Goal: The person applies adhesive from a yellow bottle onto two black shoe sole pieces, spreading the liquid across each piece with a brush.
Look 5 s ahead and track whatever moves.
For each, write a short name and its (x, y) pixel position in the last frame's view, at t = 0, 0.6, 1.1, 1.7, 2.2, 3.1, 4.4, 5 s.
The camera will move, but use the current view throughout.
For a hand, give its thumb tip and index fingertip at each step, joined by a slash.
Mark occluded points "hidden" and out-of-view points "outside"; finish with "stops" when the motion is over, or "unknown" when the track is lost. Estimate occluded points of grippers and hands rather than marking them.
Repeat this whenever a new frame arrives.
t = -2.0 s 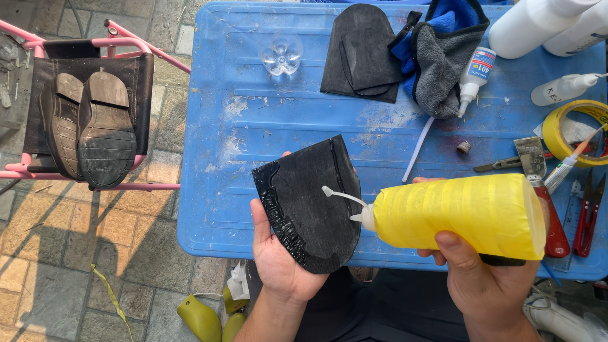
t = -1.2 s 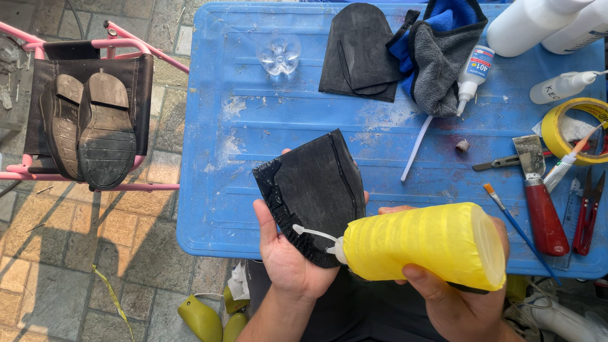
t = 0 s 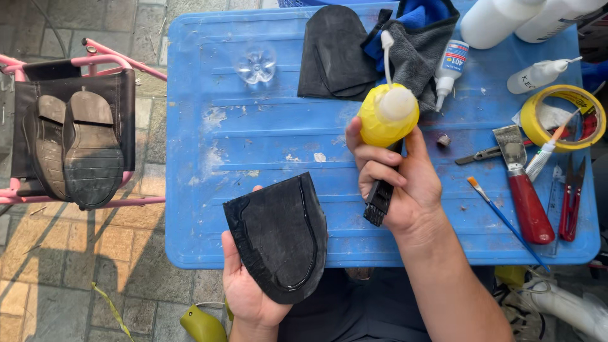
black rubber sole piece: (278, 236) (294, 240) (304, 245) (302, 240) (302, 238) (303, 231) (295, 217) (284, 215)
black plastic brush: (384, 185) (435, 202) (398, 190) (413, 206) (439, 210) (414, 242) (422, 256) (418, 264)
left hand: (225, 229)/(262, 192) (235, 234)/(277, 195) (245, 237)/(287, 200) (244, 236)/(285, 197) (244, 232)/(284, 193) (246, 230)/(282, 190) (236, 232)/(264, 183) (215, 254)/(253, 189)
right hand: (409, 114)/(365, 117) (482, 173)/(436, 177) (421, 179)/(404, 177) (438, 201)/(421, 198) (463, 207)/(449, 199) (436, 240)/(419, 231) (445, 257)/(432, 242) (440, 271)/(428, 253)

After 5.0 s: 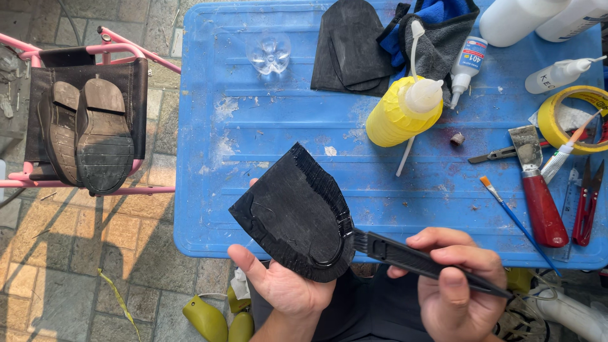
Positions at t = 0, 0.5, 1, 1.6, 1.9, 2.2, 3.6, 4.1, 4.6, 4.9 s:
black rubber sole piece: (295, 213) (286, 214) (282, 217) (289, 227) (324, 232) (337, 269) (324, 243) (317, 237) stops
black plastic brush: (429, 266) (446, 259) (437, 251) (391, 272) (428, 250) (440, 236) (453, 224) (448, 232) (465, 225) (443, 225)
left hand: (225, 249)/(264, 187) (215, 271)/(259, 190) (219, 287)/(265, 204) (238, 322)/(244, 218) (227, 268)/(284, 223) (299, 238)/(339, 234) (281, 221)/(340, 193) (271, 225)/(322, 189) (271, 227)/(311, 187) (270, 231)/(314, 189)
right hand: (452, 273)/(440, 255) (463, 265)/(455, 249) (450, 251)/(448, 240) (372, 264)/(358, 258) (408, 239)/(400, 237) (409, 239)/(406, 245) (460, 218)/(443, 216) (459, 226)/(447, 225) (483, 219)/(467, 215) (457, 220)/(441, 218)

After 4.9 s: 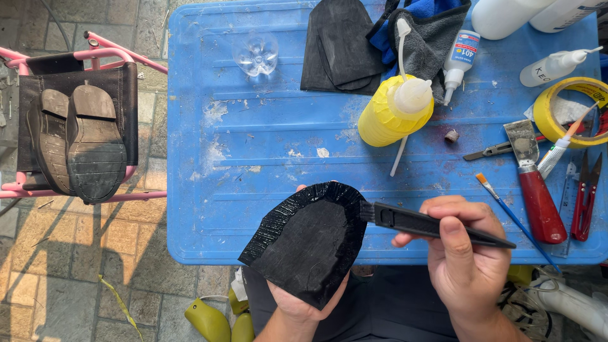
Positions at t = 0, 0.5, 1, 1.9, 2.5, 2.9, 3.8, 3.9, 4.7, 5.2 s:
black rubber sole piece: (308, 243) (315, 246) (333, 253) (330, 254) (331, 254) (338, 249) (349, 236) (351, 237) (316, 215) (312, 210)
yellow glue bottle: (396, 110) (396, 110) (396, 110) (396, 110) (396, 110) (396, 110) (396, 110) (396, 110) (396, 110) (413, 156)
black plastic brush: (437, 227) (475, 244) (441, 270) (395, 288) (495, 285) (437, 239) (408, 202) (408, 200) (401, 182) (426, 202)
left hand: (262, 237)/(306, 191) (270, 246)/(317, 191) (282, 249)/(335, 195) (280, 251)/(335, 196) (277, 247)/(342, 197) (285, 231)/(344, 190) (321, 243)/(349, 234) (328, 239)/(356, 234) (280, 196)/(318, 167) (275, 195)/(313, 163)
right hand: (451, 222)/(436, 219) (498, 225)/(469, 227) (423, 284)/(437, 253) (383, 303)/(380, 286) (505, 290)/(494, 269) (432, 244)/(415, 213) (371, 232)/(371, 192) (370, 230)/(373, 189) (440, 112)/(348, 141) (452, 152)/(402, 142)

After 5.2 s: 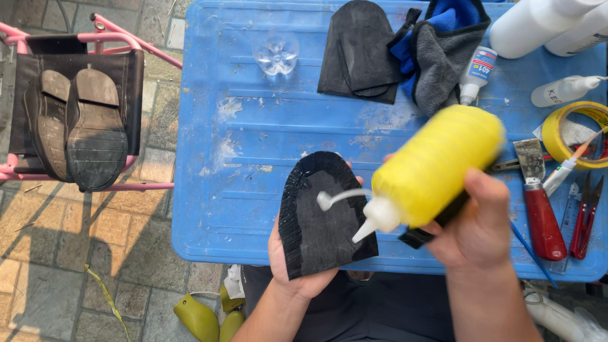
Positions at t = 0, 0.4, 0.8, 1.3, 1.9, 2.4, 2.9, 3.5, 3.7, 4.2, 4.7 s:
black rubber sole piece: (326, 215) (336, 199) (333, 196) (329, 197) (326, 201) (320, 209) (296, 222) (273, 228) (273, 230) (297, 238) (314, 232)
yellow glue bottle: (435, 168) (434, 216) (422, 226) (429, 226) (474, 218) (514, 178) (479, 147) (412, 118) stops
black plastic brush: (445, 214) (483, 251) (470, 265) (477, 267) (521, 266) (488, 228) (462, 204) (405, 182) (406, 204) (392, 231) (452, 213)
left hand: (289, 197)/(329, 168) (285, 184)/(339, 150) (281, 187)/(334, 147) (274, 191)/(327, 148) (275, 190)/(324, 149) (276, 193)/(313, 154) (256, 213)/(275, 165) (229, 217)/(258, 173) (231, 221)/(258, 174) (259, 237)/(291, 204) (272, 230)/(330, 184)
right hand: (475, 167)/(422, 153) (427, 243)/(452, 181) (413, 256)/(436, 202) (417, 255)/(456, 196) (456, 238)/(502, 202) (550, 196)/(496, 167) (500, 141)/(450, 139) (432, 116)/(378, 131) (450, 143)/(373, 162) (361, 234)/(357, 231) (457, 186)/(421, 193)

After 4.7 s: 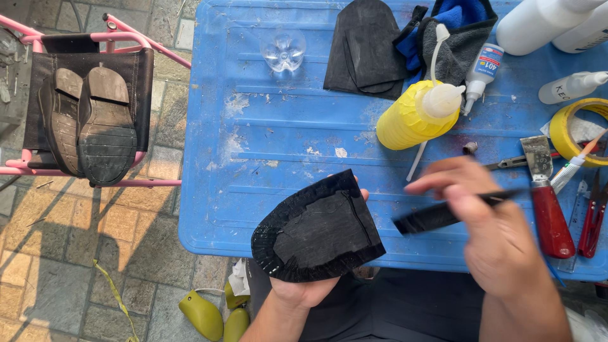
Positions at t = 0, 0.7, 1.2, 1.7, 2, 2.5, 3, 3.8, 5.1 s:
black rubber sole piece: (318, 229) (330, 230) (327, 230) (328, 230) (325, 228) (322, 225) (321, 219) (322, 218) (319, 213)
black plastic brush: (456, 211) (412, 197) (430, 208) (453, 193) (453, 213) (454, 220) (448, 225) (470, 206) (472, 227)
left hand: (277, 227)/(334, 182) (287, 226)/(338, 181) (276, 222)/(329, 198) (276, 220)/(332, 202) (273, 218)/(323, 202) (269, 214)/(320, 197) (269, 211)/(313, 193) (265, 210)/(315, 192) (256, 213)/(309, 188)
right hand: (461, 184)/(425, 192) (411, 192)/(402, 182) (422, 199)/(415, 189) (443, 182)/(437, 177) (445, 204)/(439, 199) (447, 211)/(440, 204) (445, 219)/(437, 208) (469, 196)/(457, 194) (468, 222)/(462, 214)

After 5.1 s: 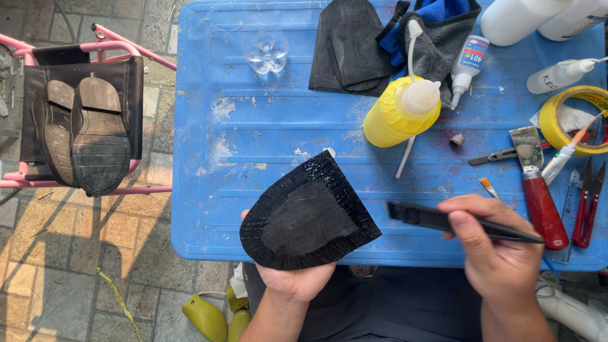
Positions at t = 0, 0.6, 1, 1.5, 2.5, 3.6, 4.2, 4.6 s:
black rubber sole piece: (310, 215) (325, 225) (327, 248) (324, 240) (323, 232) (317, 216) (300, 216) (327, 208)
black plastic brush: (464, 224) (431, 250) (402, 267) (386, 256) (380, 266) (497, 232) (394, 248) (425, 234)
left hand: (247, 217)/(298, 190) (265, 214)/(331, 186) (270, 213)/(350, 185) (260, 211)/(344, 183) (261, 201)/(344, 174) (254, 195)/(318, 165) (259, 231)/(291, 204) (285, 216)/(309, 205)
right hand: (459, 219)/(453, 211) (414, 257)/(427, 229) (386, 273)/(375, 245) (382, 267)/(370, 240) (366, 276)/(354, 246) (508, 225)/(488, 227) (397, 233)/(360, 207) (417, 235)/(389, 190)

